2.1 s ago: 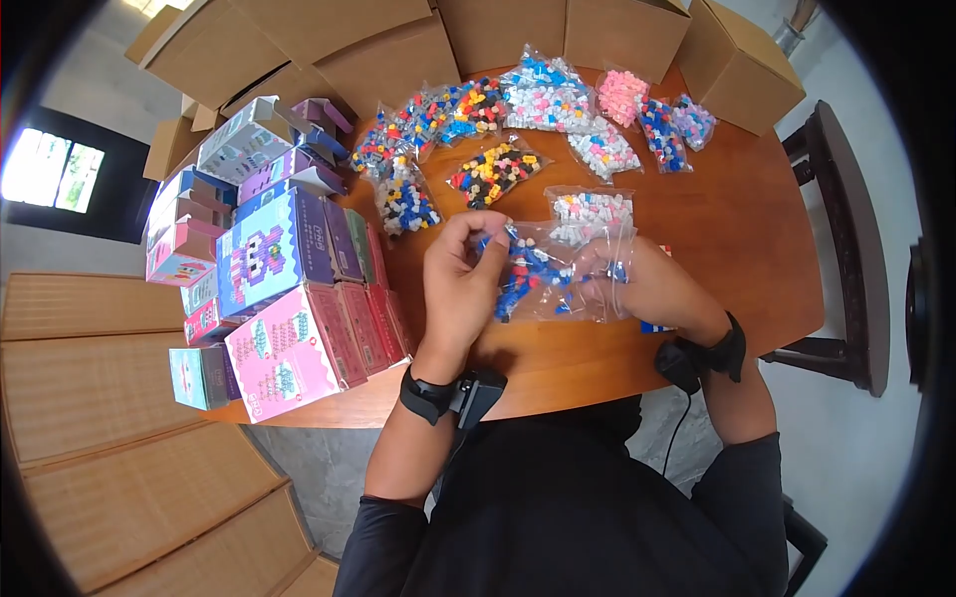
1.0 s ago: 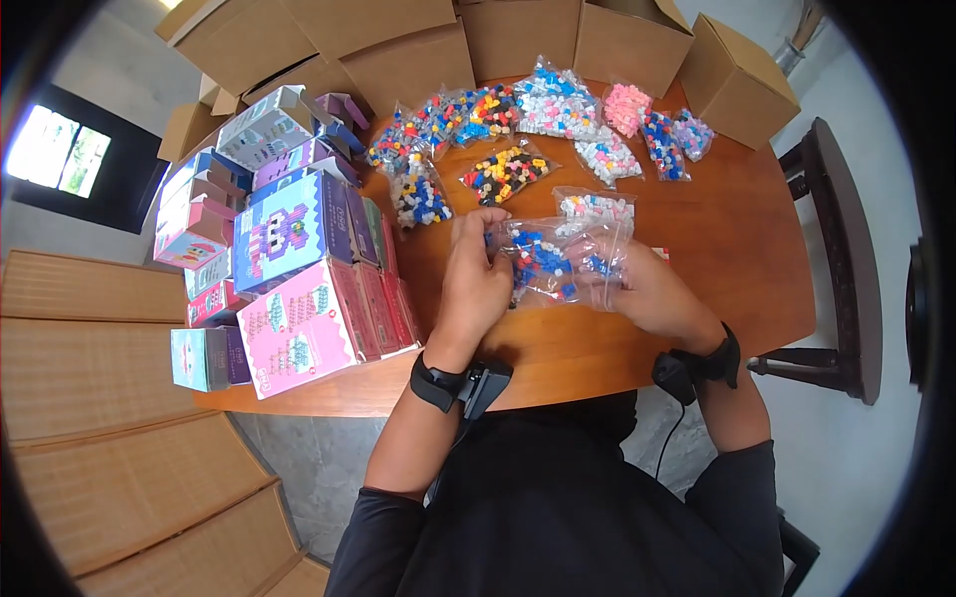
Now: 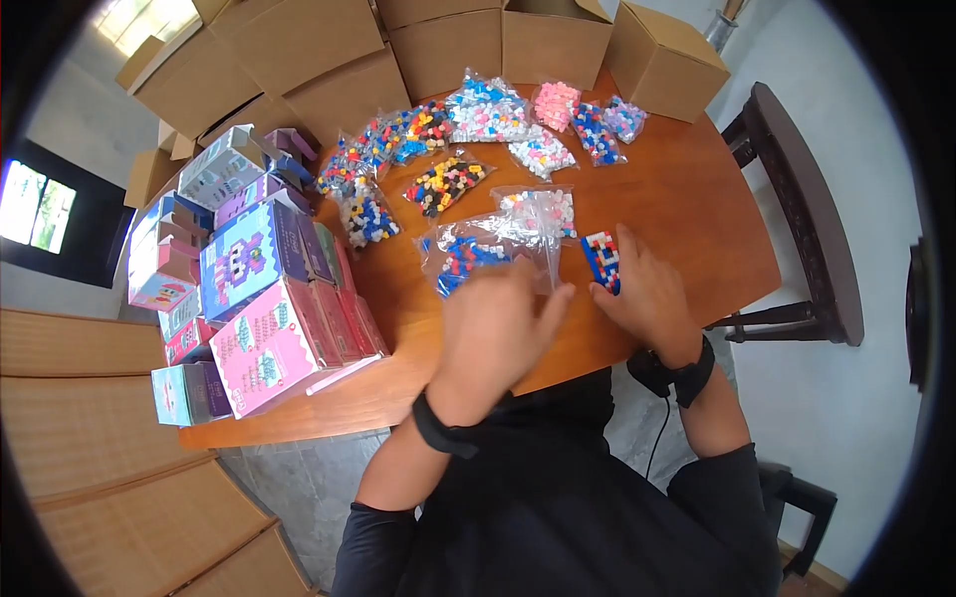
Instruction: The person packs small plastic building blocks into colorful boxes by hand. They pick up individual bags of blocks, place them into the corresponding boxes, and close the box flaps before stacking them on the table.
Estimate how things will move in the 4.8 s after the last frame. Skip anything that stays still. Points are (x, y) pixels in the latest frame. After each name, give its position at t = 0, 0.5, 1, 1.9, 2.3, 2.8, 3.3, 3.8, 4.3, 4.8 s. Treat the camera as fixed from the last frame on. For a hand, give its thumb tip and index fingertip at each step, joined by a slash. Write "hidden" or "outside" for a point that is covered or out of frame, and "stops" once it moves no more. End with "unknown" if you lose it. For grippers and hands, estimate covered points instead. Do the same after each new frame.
clear zip bag of blue, red and white blocks: (481, 254) (481, 254) (471, 246) (544, 270) (550, 269) (550, 263) (550, 268) (563, 276) (620, 307) (625, 313)
flat blue and white block assembly: (602, 261) (612, 266) (543, 255) hidden hidden hidden hidden hidden hidden hidden
left hand: (550, 278)/(523, 284) (534, 278)/(515, 286) (533, 270)/(508, 284) (530, 292)/(509, 274) (496, 267)/(490, 269) (494, 271)/(491, 270) (470, 267)/(474, 265) (481, 279)/(480, 285) (602, 299)/(604, 286) (614, 296)/(621, 294)
right hand: (603, 283)/(627, 228) (617, 265)/(602, 255) (565, 230)/(540, 244) (564, 257)/(555, 237) (594, 234)/(589, 213) (592, 215)/(588, 190) (601, 214)/(603, 211) (632, 231)/(633, 232) (635, 287)/(639, 282) (636, 295)/(642, 288)

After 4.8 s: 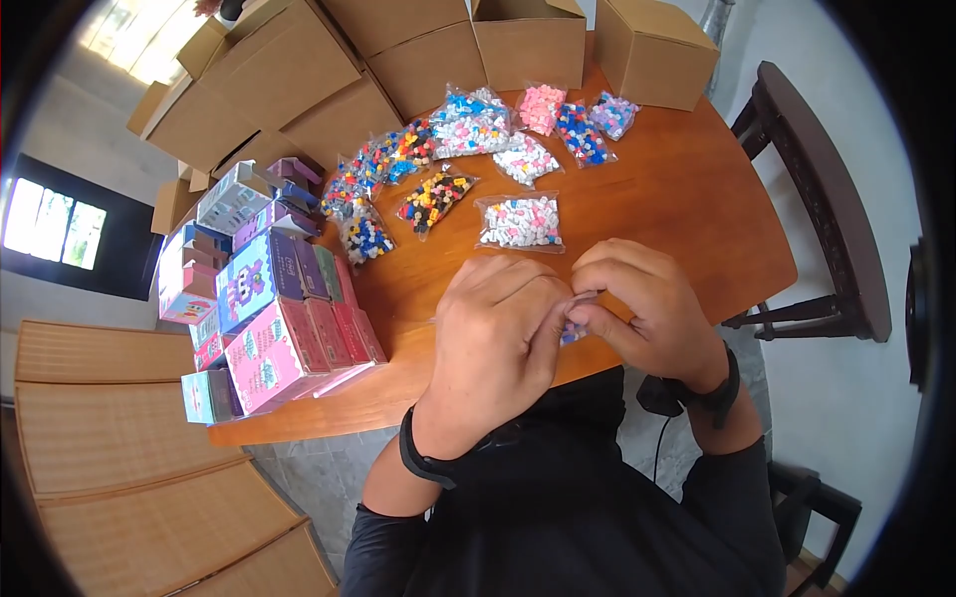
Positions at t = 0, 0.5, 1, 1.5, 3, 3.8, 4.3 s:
clear zip bag of blue, red and white blocks: (574, 322) (574, 322) (596, 317) (646, 284) (666, 224) stops
stack of boxes with turquoise top: (209, 397) (209, 397) (209, 397) (209, 397) (244, 385) (235, 379) (235, 379)
pink and blue Hello Kitty box: (208, 352) (208, 352) (208, 352) (208, 352) (208, 352) (220, 356) (192, 462)
left hand: (558, 305)/(562, 304) (512, 330)/(505, 324) (506, 353)/(489, 352) (514, 395)/(488, 354) (223, 400)/(247, 378) (221, 376)/(198, 344) (211, 475)/(189, 460)
right hand: (582, 304)/(589, 296) (625, 279)/(632, 277) (584, 330)/(575, 304) (613, 282)/(644, 279) (355, 386)/(354, 349) (409, 382)/(393, 329) (508, 284)/(506, 268)

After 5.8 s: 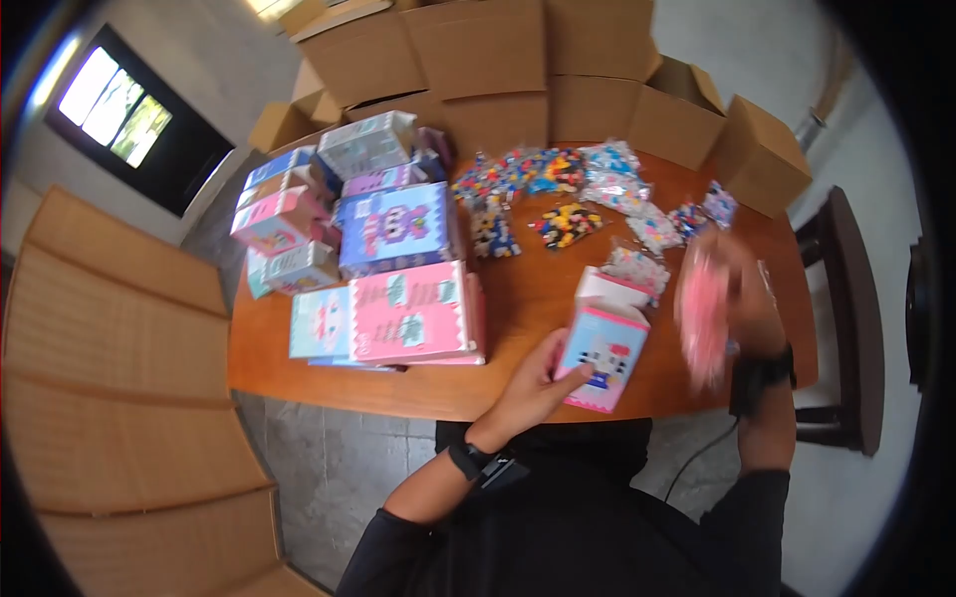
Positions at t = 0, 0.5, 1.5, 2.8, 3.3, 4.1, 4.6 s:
pink and blue Hello Kitty box: (603, 351) (597, 405) (611, 383) (485, 428) (584, 408) (592, 332) (598, 339)
bag of pink blocks: (704, 316) (652, 369) (666, 334) hidden hidden hidden hidden
left hand: (593, 371)/(589, 334) (585, 421)/(590, 375) (601, 409)/(598, 360) (456, 481)/(403, 406) (550, 444)/(519, 380) (590, 352)/(570, 296) (583, 362)/(585, 316)
right hand: (709, 303)/(693, 254) (663, 371)/(640, 336) (666, 348)/(678, 310) (543, 450)/(568, 407) (588, 437)/(618, 363) (605, 341)/(599, 317) (617, 362)/(610, 334)

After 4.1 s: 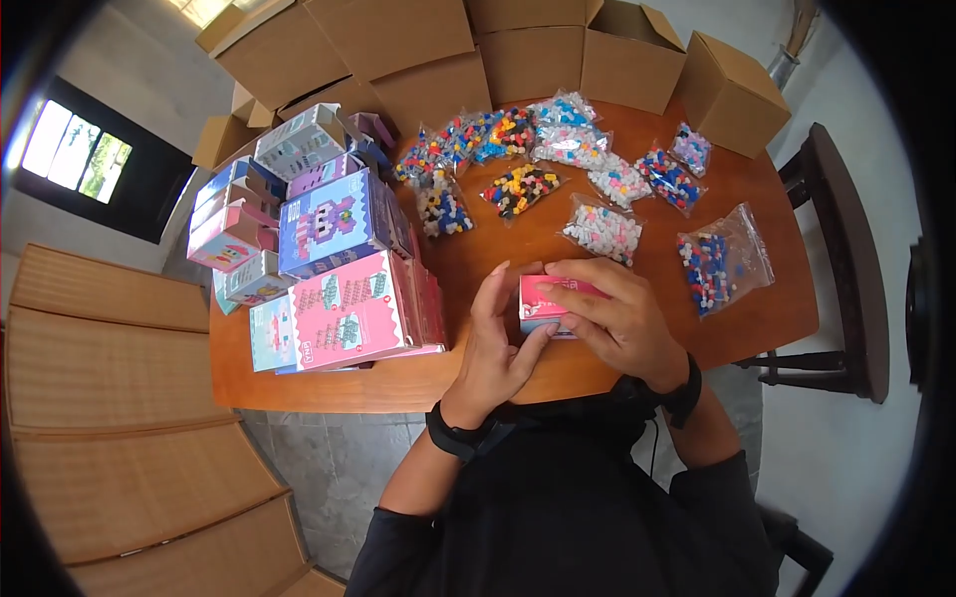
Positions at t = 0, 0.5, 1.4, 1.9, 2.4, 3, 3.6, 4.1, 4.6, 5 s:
pink and blue Hello Kitty box: (553, 304) (563, 310) (228, 347) (263, 332) stops
left hand: (553, 327)/(517, 270) (547, 338)/(540, 288) (252, 401)/(200, 333) (190, 360)/(193, 301) (250, 241)/(281, 248) (277, 232)/(292, 240) (284, 235)/(300, 242) (281, 236)/(299, 249) (210, 253)/(198, 222) (220, 261)/(206, 223)
right hand: (564, 315)/(553, 290) (585, 335)/(569, 306) (429, 402)/(424, 356) (471, 261)/(467, 240) (361, 208)/(380, 224) (365, 206)/(387, 217) (360, 215)/(386, 221) (363, 209)/(383, 223) (483, 209)/(491, 229) (653, 198)/(651, 211)

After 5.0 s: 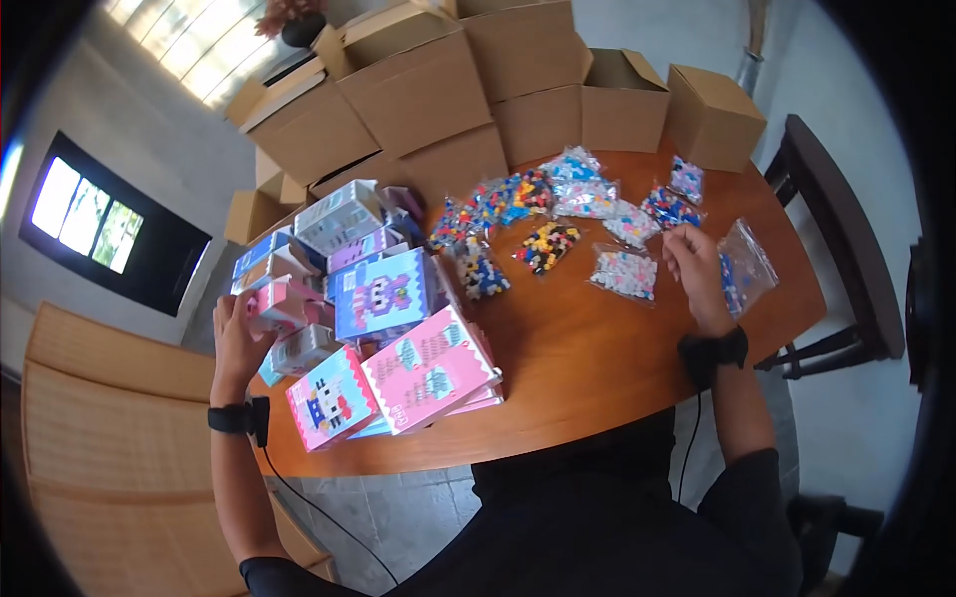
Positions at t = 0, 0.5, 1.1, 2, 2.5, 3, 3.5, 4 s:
small pink cartoon box: (279, 304) (212, 300) (614, 370) (620, 380) (612, 381) (601, 363) (603, 349) (607, 361)
small bag of white, pink and blue blocks: (630, 224) (625, 219) (749, 329) (695, 376) (651, 372) (612, 368) hidden hidden
left hand: (269, 333)/(253, 296) (221, 337)/(190, 315) (638, 399)/(621, 369) (631, 410)/(631, 372) (632, 411)/(619, 365) (619, 395)/(601, 351) (609, 371)/(566, 320) (609, 381)/(615, 344)
right hand: (663, 235)/(663, 247) (629, 237)/(639, 203) (771, 341)/(751, 308) (696, 379)/(705, 358) (676, 396)/(668, 385) (685, 363)/(675, 338) (645, 348)/(632, 334) (642, 376)/(628, 353)

